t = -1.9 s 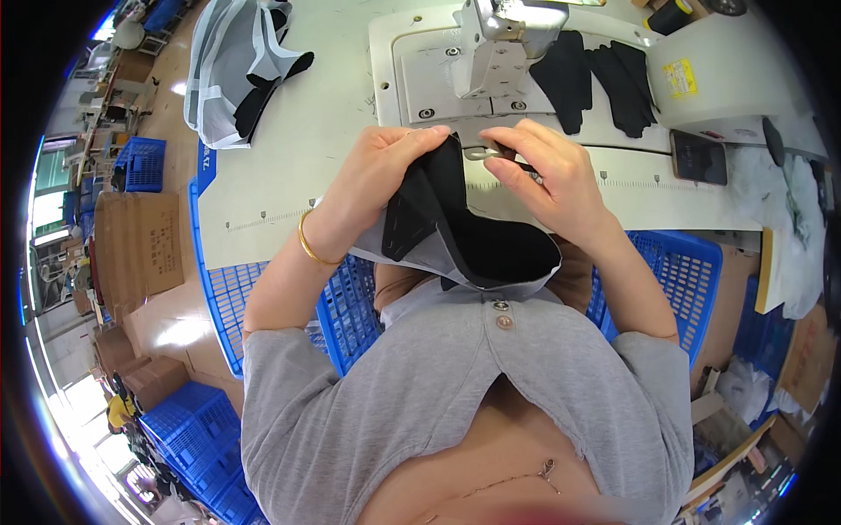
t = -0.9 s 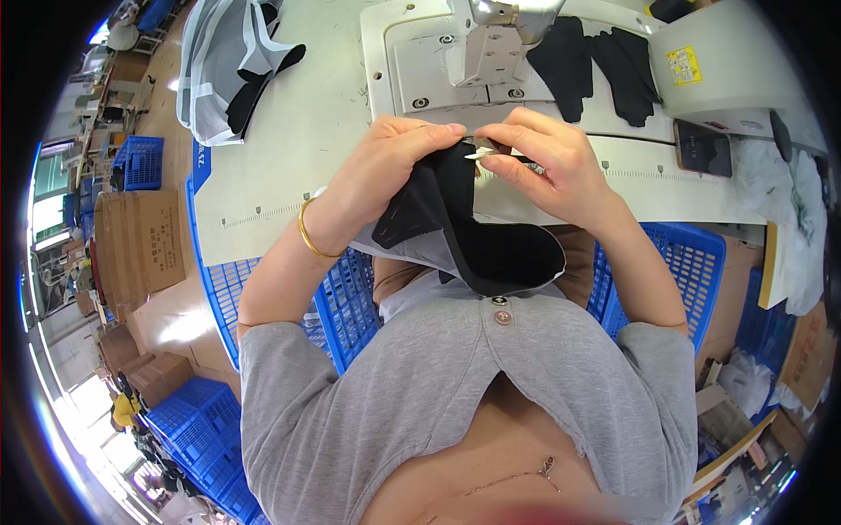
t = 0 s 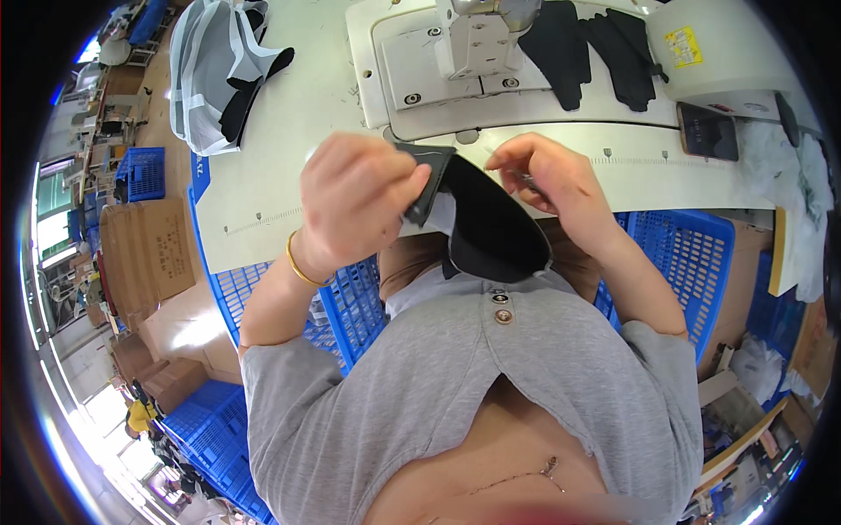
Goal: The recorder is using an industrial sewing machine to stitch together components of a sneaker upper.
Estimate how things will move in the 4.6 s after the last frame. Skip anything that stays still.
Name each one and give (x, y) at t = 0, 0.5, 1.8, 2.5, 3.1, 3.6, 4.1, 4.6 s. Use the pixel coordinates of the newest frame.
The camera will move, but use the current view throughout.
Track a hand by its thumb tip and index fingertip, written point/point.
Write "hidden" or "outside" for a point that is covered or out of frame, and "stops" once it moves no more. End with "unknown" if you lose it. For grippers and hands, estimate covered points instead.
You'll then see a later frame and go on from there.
grey and black sneaker upper: (467, 213) (457, 209) (445, 170) (478, 184) (482, 201) (447, 186) (418, 196) (262, 308)
metal thread snips: (528, 184) (489, 172) (523, 130) (521, 121) (489, 119) (486, 166) (517, 152) (487, 155)
left hand: (416, 188)/(423, 176) (423, 201)/(420, 213) (405, 133)/(377, 121) (456, 139)/(456, 74) (457, 152)/(467, 90) (425, 134)/(410, 82) (348, 176)/(330, 134) (230, 317)/(233, 314)
right hand: (511, 179)/(505, 179) (481, 187)/(501, 177) (484, 121)/(494, 107) (505, 114)/(520, 88) (475, 134)/(494, 117) (475, 185)/(485, 163) (505, 161)/(500, 157) (485, 164)/(475, 161)

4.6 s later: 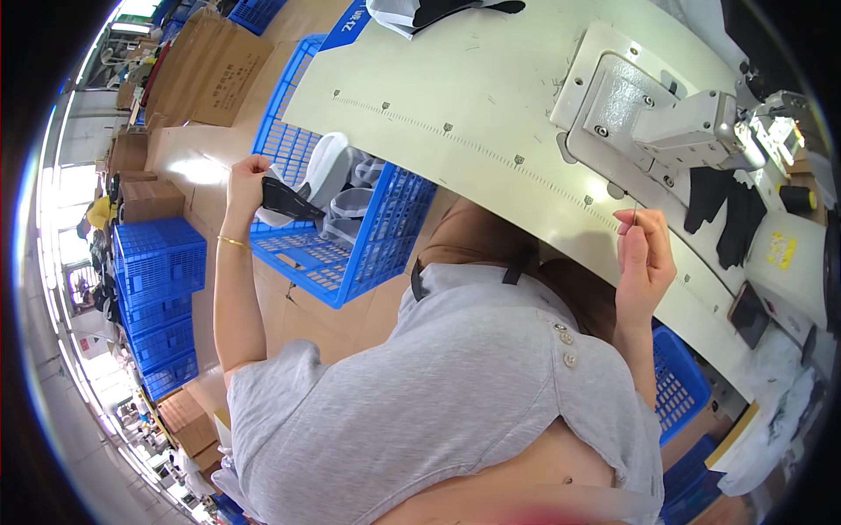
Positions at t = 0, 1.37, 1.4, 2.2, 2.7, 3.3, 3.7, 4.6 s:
metal thread snips: (635, 220) (624, 229) (624, 229) (740, 233) (755, 185) (788, 231) (659, 234) (651, 211)
grey and black sneaker upper: (423, 13) (572, 229) (571, 227) (587, 218) (599, 225) (599, 223) (605, 231) (589, 230)
left hand: (269, 172)/(273, 171) (567, 171)/(580, 176) (565, 172)/(579, 179) (617, 162)/(603, 171) (630, 173)/(611, 177) (627, 169)/(613, 170) (621, 172)/(616, 180) (613, 174)/(611, 175)
right hand: (630, 226)/(621, 217) (609, 224)/(611, 206) (608, 227)/(609, 208) (728, 244)/(743, 228) (758, 199)/(759, 190) (781, 232)/(786, 228) (634, 225)/(632, 223) (623, 204)/(624, 205)

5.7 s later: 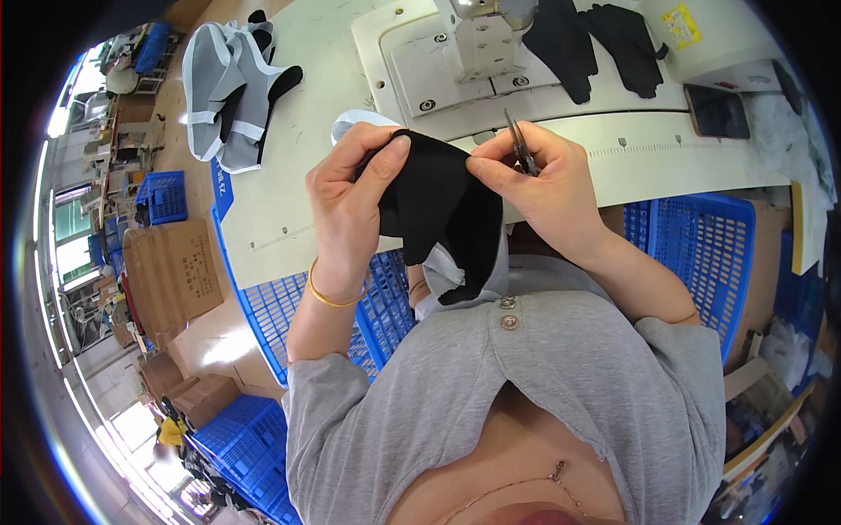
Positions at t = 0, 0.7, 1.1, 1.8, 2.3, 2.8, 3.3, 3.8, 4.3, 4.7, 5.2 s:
metal thread snips: (520, 146) (523, 139) (523, 126) (577, 121) (579, 170) (514, 150) (483, 163) (503, 154) (503, 154) (512, 147) (516, 122)
grey and black sneaker upper: (440, 210) (444, 194) (450, 199) (471, 195) (469, 194) (442, 200) (433, 202) (436, 202) (442, 195) (442, 191) (453, 165)
left hand: (400, 144)/(405, 143) (418, 108)/(430, 108) (454, 101)/(462, 102) (443, 100)/(450, 107) (443, 105)/(450, 111) (385, 132)/(394, 127) (377, 136)/(386, 134) (374, 140)/(381, 132) (378, 134)/(374, 121) (375, 130)/(368, 118) (407, 73)/(404, 62)
right hand: (477, 165)/(485, 168) (485, 151)/(486, 159) (489, 141)/(490, 140) (538, 123)/(536, 128) (533, 153)/(528, 143) (472, 141)/(467, 127) (457, 162)/(455, 136) (454, 157)/(455, 138) (459, 152)/(466, 140) (464, 145)/(475, 143) (474, 118)/(469, 109)

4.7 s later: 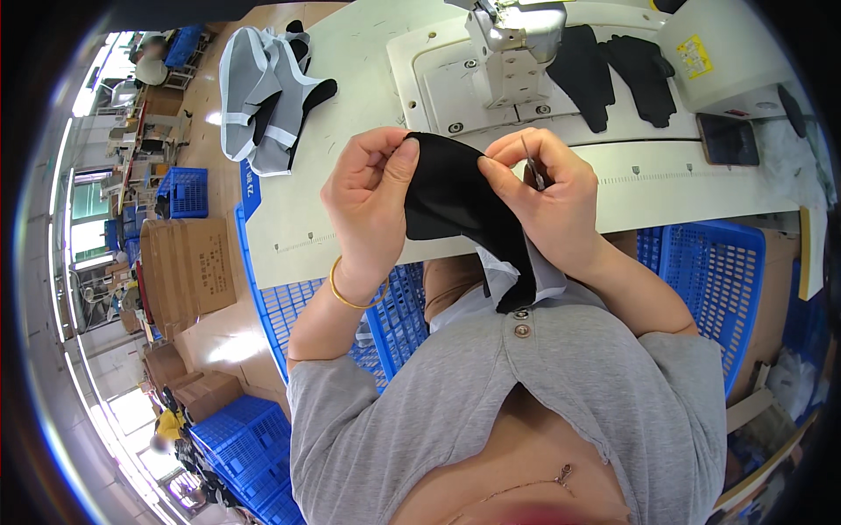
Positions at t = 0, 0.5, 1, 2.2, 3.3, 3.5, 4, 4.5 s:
metal thread snips: (534, 171) (538, 148) (571, 79) (556, 78) (573, 119) (567, 125) (562, 105) (570, 65)
grey and black sneaker upper: (468, 207) (480, 184) (486, 135) (475, 141) (503, 155) (501, 158) (497, 149) (512, 131)
left hand: (410, 146)/(405, 135) (443, 96)/(440, 86) (475, 19)/(474, 13) (446, 39)/(435, 27) (488, 103)/(503, 80) (487, 105)/(502, 83) (478, 94)/(492, 65) (480, 79)/(492, 39)
right hand: (490, 166)/(500, 165) (501, 142)/(497, 133) (529, 77)/(519, 76) (518, 72)/(515, 82) (533, 134)/(515, 107) (529, 140)/(515, 114) (525, 120)/(511, 98) (537, 85)/(512, 70)

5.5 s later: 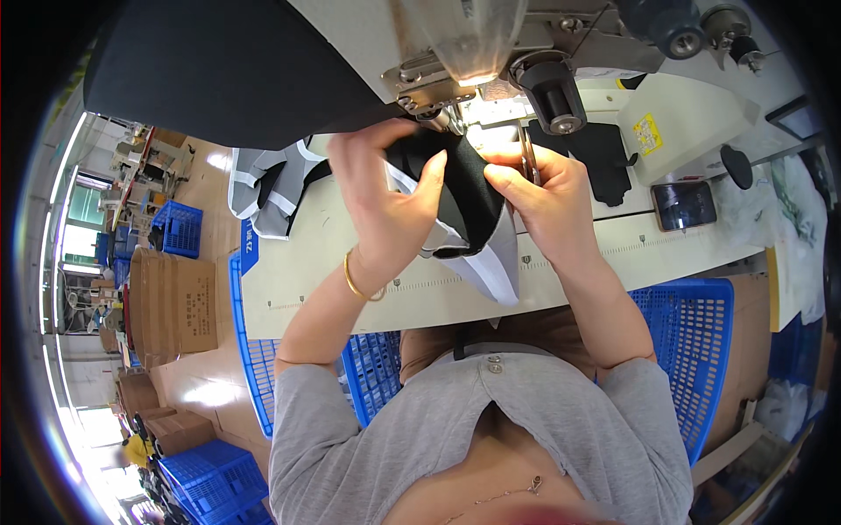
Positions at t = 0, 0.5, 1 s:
metal thread snips: (528, 157) (518, 169) (459, 280)
grey and black sneaker upper: (465, 210) (455, 209) (419, 288)
left hand: (432, 160)/(413, 126) (418, 156)/(414, 131) (432, 216)/(415, 241)
right hand: (493, 170)/(483, 160) (483, 178)/(479, 167) (464, 268)/(447, 245)

